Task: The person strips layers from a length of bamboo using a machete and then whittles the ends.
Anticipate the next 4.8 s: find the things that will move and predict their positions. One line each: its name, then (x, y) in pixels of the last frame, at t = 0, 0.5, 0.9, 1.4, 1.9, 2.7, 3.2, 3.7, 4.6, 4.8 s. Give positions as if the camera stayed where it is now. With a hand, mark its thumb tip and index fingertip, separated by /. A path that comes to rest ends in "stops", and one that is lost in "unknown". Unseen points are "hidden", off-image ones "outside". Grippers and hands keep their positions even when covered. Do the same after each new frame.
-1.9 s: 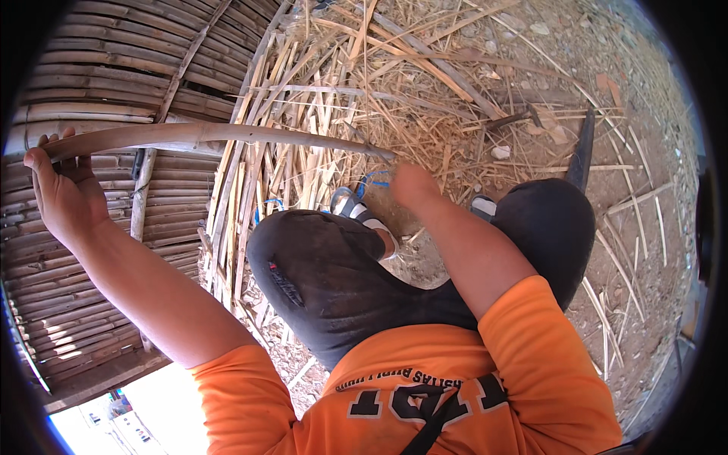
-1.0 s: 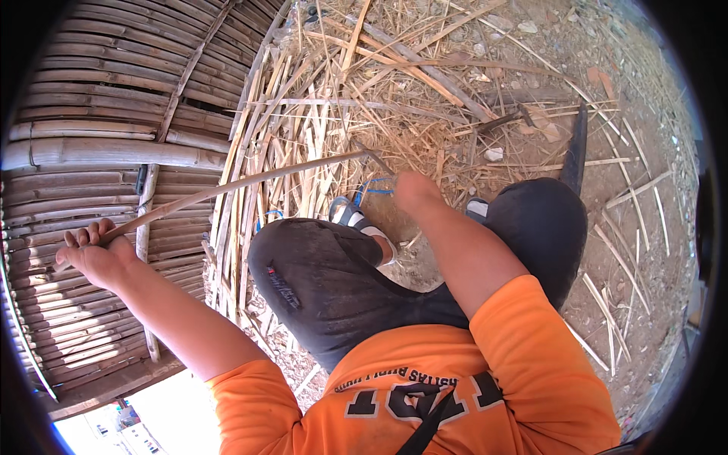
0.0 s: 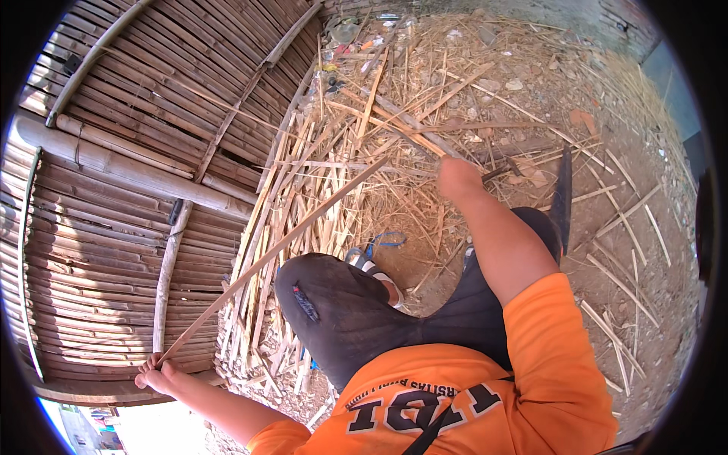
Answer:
long flat bamboo strip: (271, 253) (260, 238) (268, 225) (291, 219) (325, 195) (331, 167) (343, 181) (326, 168) (331, 185) (341, 172)
machete: (412, 143) (409, 118) (411, 106) (464, 106) (491, 105) (519, 115) (520, 108) (400, 94) (334, 206) (321, 218)
left hand: (132, 374)/(145, 370) (119, 382)/(128, 364) (112, 377)/(115, 354) (116, 364)/(110, 335) (148, 329)/(152, 299) (213, 267)/(164, 247) (242, 254)/(223, 242) (268, 280)/(253, 292) (292, 266)/(275, 270) (314, 255)/(288, 259)
right hand: (443, 175)/(446, 168) (406, 154)/(417, 156) (398, 139)/(404, 146) (430, 128)/(441, 128) (452, 117)/(458, 118) (485, 112)/(488, 115) (487, 113)/(490, 116) (442, 157)/(453, 145) (392, 209)/(389, 191) (387, 219)/(382, 201)

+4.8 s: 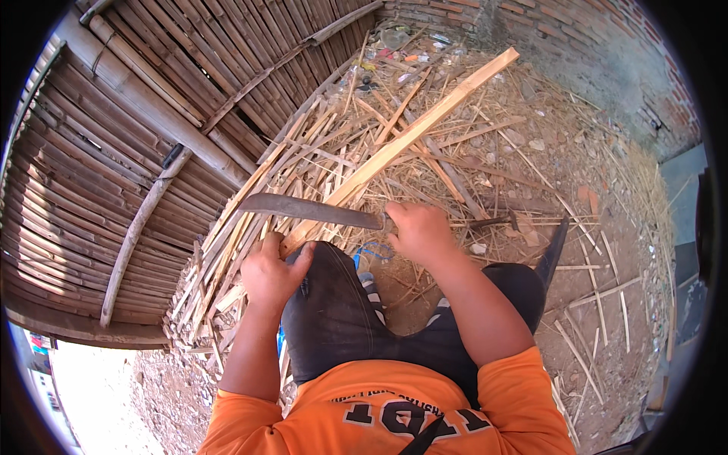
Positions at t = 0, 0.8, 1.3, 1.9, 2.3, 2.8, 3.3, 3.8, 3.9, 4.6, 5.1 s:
long flat bamboo strip: (364, 174) (371, 188) (361, 183) (353, 185) (352, 194) (346, 193) (356, 196) (345, 191) (348, 187) (346, 192) (343, 205)
machete: (328, 213) (357, 184) (361, 180) (360, 179) (357, 187) (364, 181) (330, 227) (365, 174) (342, 199) (376, 169) (387, 170)
left hand: (310, 248)/(281, 244) (321, 244)/(293, 242) (316, 243)/(291, 245) (304, 254)/(282, 258) (301, 261)/(280, 267) (288, 267)/(268, 271) (298, 268)/(278, 272) (284, 275)/(265, 284) (288, 273)/(269, 281) (269, 289)/(252, 295) (247, 302)/(231, 307)
right hand: (392, 235)/(394, 217) (410, 219)/(416, 203) (416, 216)/(420, 203) (412, 217)/(417, 199) (412, 222)/(417, 207) (422, 212)/(427, 198) (396, 240)/(397, 224) (404, 225)/(410, 207) (398, 233)/(399, 215) (407, 216)/(409, 209) (433, 208)/(437, 196)

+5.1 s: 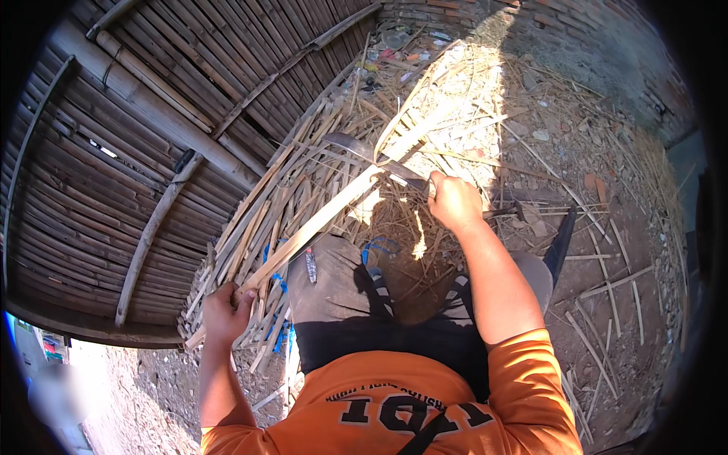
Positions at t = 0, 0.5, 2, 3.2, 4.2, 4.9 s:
long flat bamboo strip: (344, 199) (344, 203) (336, 198) (345, 192) (363, 177) (352, 197)
machete: (384, 164) (344, 208) (331, 214) (348, 182) (403, 127) (338, 215)
left hand: (254, 293)/(239, 299) (254, 296)/(238, 306) (251, 293)/(233, 291) (274, 279)/(257, 279) (285, 272)/(270, 281) (253, 306)/(243, 315)
right hand: (431, 199)/(435, 187) (412, 212)/(411, 201) (399, 226)/(397, 207) (406, 217)/(405, 198) (430, 188)/(439, 176) (403, 222)/(406, 204)

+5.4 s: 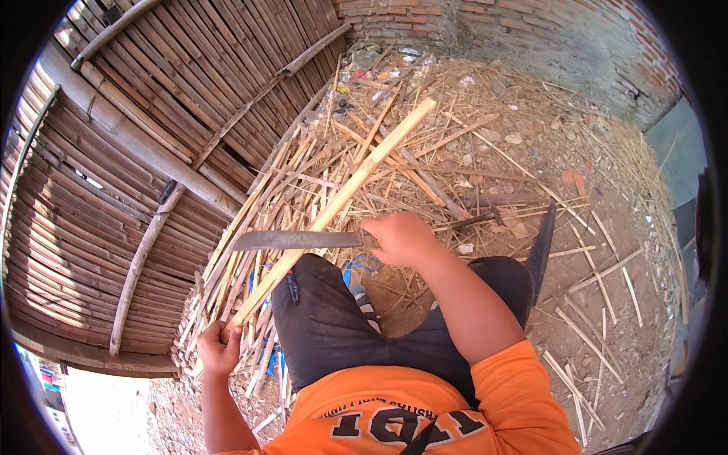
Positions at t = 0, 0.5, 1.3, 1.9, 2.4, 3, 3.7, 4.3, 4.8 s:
long flat bamboo strip: (323, 221) (335, 207) (347, 197) (336, 195) (340, 191) (301, 203) (292, 205) (248, 188) (248, 210)
machete: (314, 239) (326, 217) (362, 167) (365, 165) (319, 229) (348, 174) (467, 125) (496, 128) (477, 128)
left hand: (237, 328)/(227, 337) (240, 324)/(230, 333) (251, 304)/(236, 307) (240, 310)/(228, 312) (249, 306)/(235, 308) (213, 313)/(194, 315) (205, 314)/(189, 318) (214, 266)/(203, 276) (246, 304)/(228, 300)
right hand: (378, 243)/(376, 225) (392, 230)/(388, 213) (406, 210)/(406, 193) (407, 208)/(407, 192) (382, 233)/(382, 219) (404, 216)/(405, 197) (457, 171)/(465, 170) (463, 163)/(469, 168) (449, 163)/(455, 168)

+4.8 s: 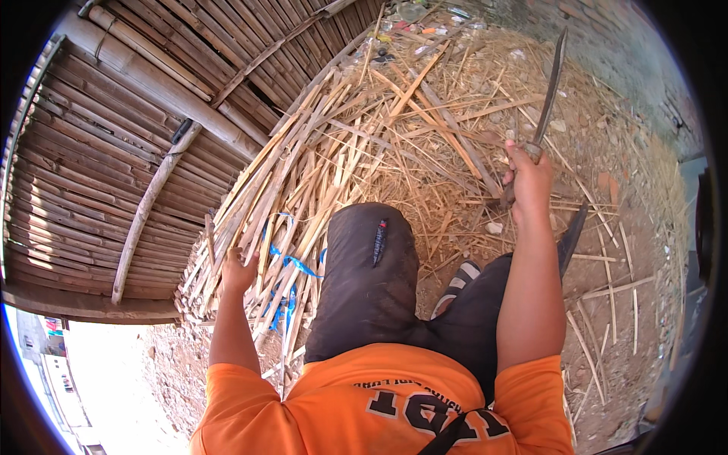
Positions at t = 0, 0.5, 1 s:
machete: (546, 111) (582, 99) (578, 153)
narrow brown bamboo strip: hidden (314, 238) (351, 112)
left hand: (258, 256)/(240, 250) (286, 301)/(276, 295) (333, 123)/(327, 112)
right hand: (509, 141)/(513, 147) (537, 120)/(542, 130) (554, 145)/(554, 153)

